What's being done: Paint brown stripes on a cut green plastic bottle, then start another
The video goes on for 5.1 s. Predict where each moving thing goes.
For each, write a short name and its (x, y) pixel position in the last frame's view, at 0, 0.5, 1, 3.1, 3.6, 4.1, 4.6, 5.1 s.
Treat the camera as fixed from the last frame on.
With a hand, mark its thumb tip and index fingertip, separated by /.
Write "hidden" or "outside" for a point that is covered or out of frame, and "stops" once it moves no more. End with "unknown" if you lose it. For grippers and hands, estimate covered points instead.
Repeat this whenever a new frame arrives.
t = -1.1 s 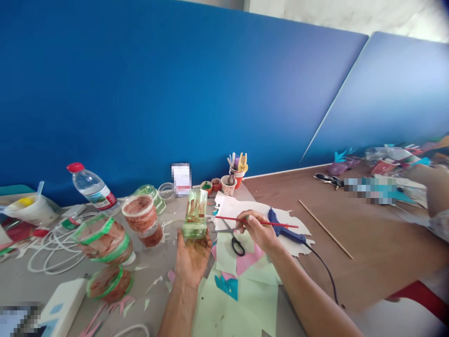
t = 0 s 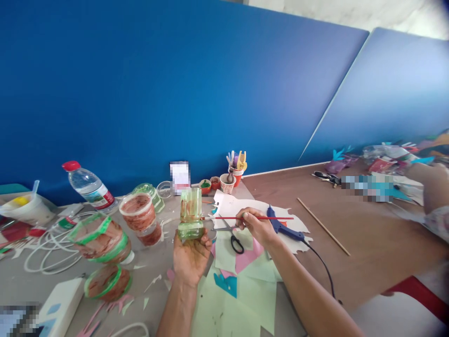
cut green plastic bottle: (191, 214) (196, 215) (194, 216) (227, 226) (227, 222) (199, 214) stops
red paintbrush: (248, 218) (252, 215) (251, 216) (269, 218) (268, 216) (261, 217) stops
right hand: (243, 214)/(238, 219) (249, 211)/(241, 214) (249, 209)/(240, 215) (248, 209)/(247, 205) (253, 206)/(250, 202) (260, 207)/(245, 214) (252, 211)/(238, 213) (253, 208)/(240, 216)

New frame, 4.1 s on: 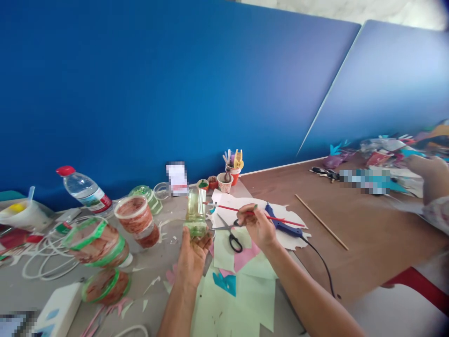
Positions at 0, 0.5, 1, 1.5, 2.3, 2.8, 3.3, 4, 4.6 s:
cut green plastic bottle: (196, 214) (197, 214) (198, 213) (189, 212) (187, 213) (187, 213) (188, 215) (188, 215) (196, 212)
red paintbrush: (257, 215) (255, 219) (254, 217) (255, 214) (246, 189) (223, 166) (219, 165) (230, 157) (251, 206)
right hand: (256, 205)/(241, 212) (247, 209)/(235, 212) (249, 206)/(237, 215) (252, 203)/(240, 213) (234, 186)/(232, 187) (215, 171)/(214, 174) (211, 170)/(214, 172) (222, 158)/(219, 166) (243, 203)/(237, 204)

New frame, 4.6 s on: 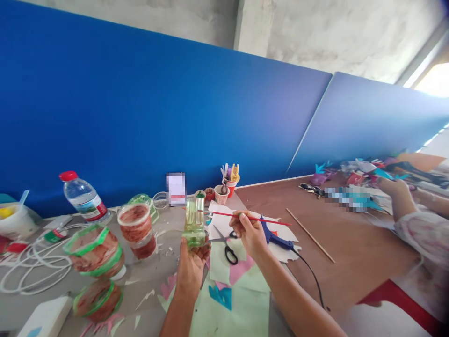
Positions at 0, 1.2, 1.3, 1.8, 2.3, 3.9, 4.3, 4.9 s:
red paintbrush: (248, 217) (253, 224) (249, 224) (250, 222) (254, 219) (249, 228) stops
left hand: (186, 234)/(199, 236) (194, 237)/(194, 238) (194, 237)/(194, 238) (188, 234)/(201, 235) (187, 236)/(204, 236) (194, 237)/(190, 234) (185, 233)/(196, 236) unknown
right hand: (241, 214)/(235, 215) (244, 221)/(237, 222) (243, 221)/(236, 224) (244, 219)/(239, 222) (248, 217)/(242, 219) (242, 227)/(234, 229) (245, 224)/(237, 226) (240, 225)/(234, 229)

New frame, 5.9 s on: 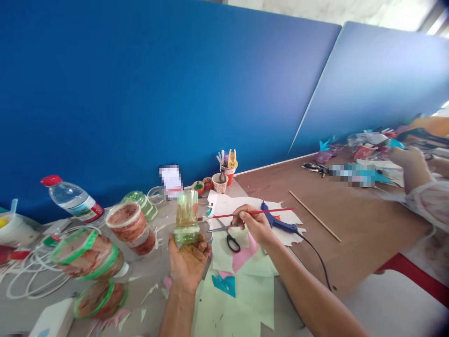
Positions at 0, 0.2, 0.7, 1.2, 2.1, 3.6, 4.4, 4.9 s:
cut green plastic bottle: (187, 218) (190, 219) (190, 219) (194, 219) (190, 219) (187, 219) (183, 219) (215, 224)
red paintbrush: (245, 213) (245, 217) (251, 210) (252, 211) (250, 209) (248, 214) (246, 213) (260, 215)
left hand: (177, 233)/(196, 233) (181, 233)/(200, 231) (180, 232)/(200, 231) (182, 232)/(201, 234) (183, 233)/(202, 229) (181, 233)/(202, 231) (183, 233)/(197, 232) (195, 230)/(221, 245)
right hand: (240, 212)/(235, 216) (239, 216)/(233, 219) (248, 209)/(241, 211) (245, 210)/(238, 212) (246, 208)/(239, 211) (245, 213)/(238, 216) (241, 213)/(235, 215) (246, 210)/(238, 199)

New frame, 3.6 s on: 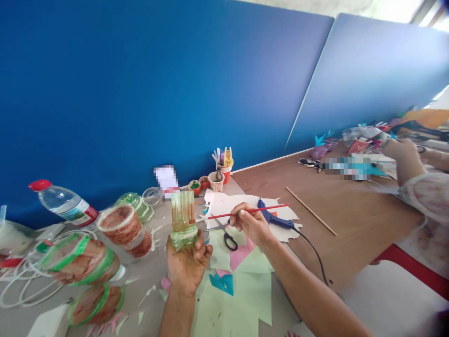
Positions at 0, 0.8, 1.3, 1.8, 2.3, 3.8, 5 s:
cut green plastic bottle: (183, 220) (179, 220) (210, 224) (216, 222) (200, 218) (190, 215) (187, 215)
red paintbrush: (243, 213) (242, 211) (255, 213) (254, 214) (264, 203) (250, 210) (252, 210)
left hand: (177, 234)/(198, 231) (178, 234)/(193, 232) (191, 230)/(217, 245) (196, 230)/(210, 230) (198, 230)/(199, 232) (178, 229)/(197, 230) (185, 231)/(188, 232)
right hand: (240, 211)/(234, 214) (237, 211)/(230, 214) (241, 208)/(233, 198) (236, 208)/(234, 207) (259, 197)/(244, 192) (243, 207)/(236, 214) (242, 206)/(237, 217)

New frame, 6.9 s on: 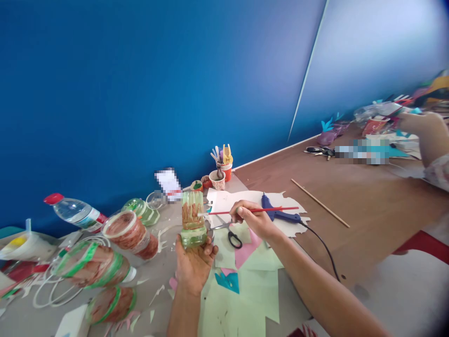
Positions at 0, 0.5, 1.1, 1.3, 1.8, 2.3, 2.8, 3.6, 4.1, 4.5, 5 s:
cut green plastic bottle: (193, 219) (197, 220) (193, 220) (192, 220) (191, 221) (189, 221) (187, 221) (215, 223) (221, 221) (199, 215) (196, 215)
red paintbrush: (249, 211) (249, 208) (248, 210) (250, 209) (251, 209) (248, 213) (247, 213) (258, 212) (260, 209) (259, 205) (250, 212)
left hand: (183, 234)/(203, 234) (187, 233)/(209, 232) (186, 234)/(205, 233) (186, 234)/(205, 231) (182, 234)/(201, 234) (182, 234)/(202, 232) (186, 234)/(200, 232) (196, 232)/(223, 239) (219, 240)/(210, 226) (196, 231)/(205, 231) (192, 232)/(202, 229)
right hand: (238, 207)/(232, 217) (239, 206)/(233, 216) (238, 207)/(233, 217) (239, 207)/(233, 217) (240, 207)/(234, 217) (238, 211)/(232, 222) (239, 211)/(234, 221) (239, 207)/(231, 201) (239, 202)/(235, 200) (248, 201)/(241, 207) (235, 213)/(232, 216)

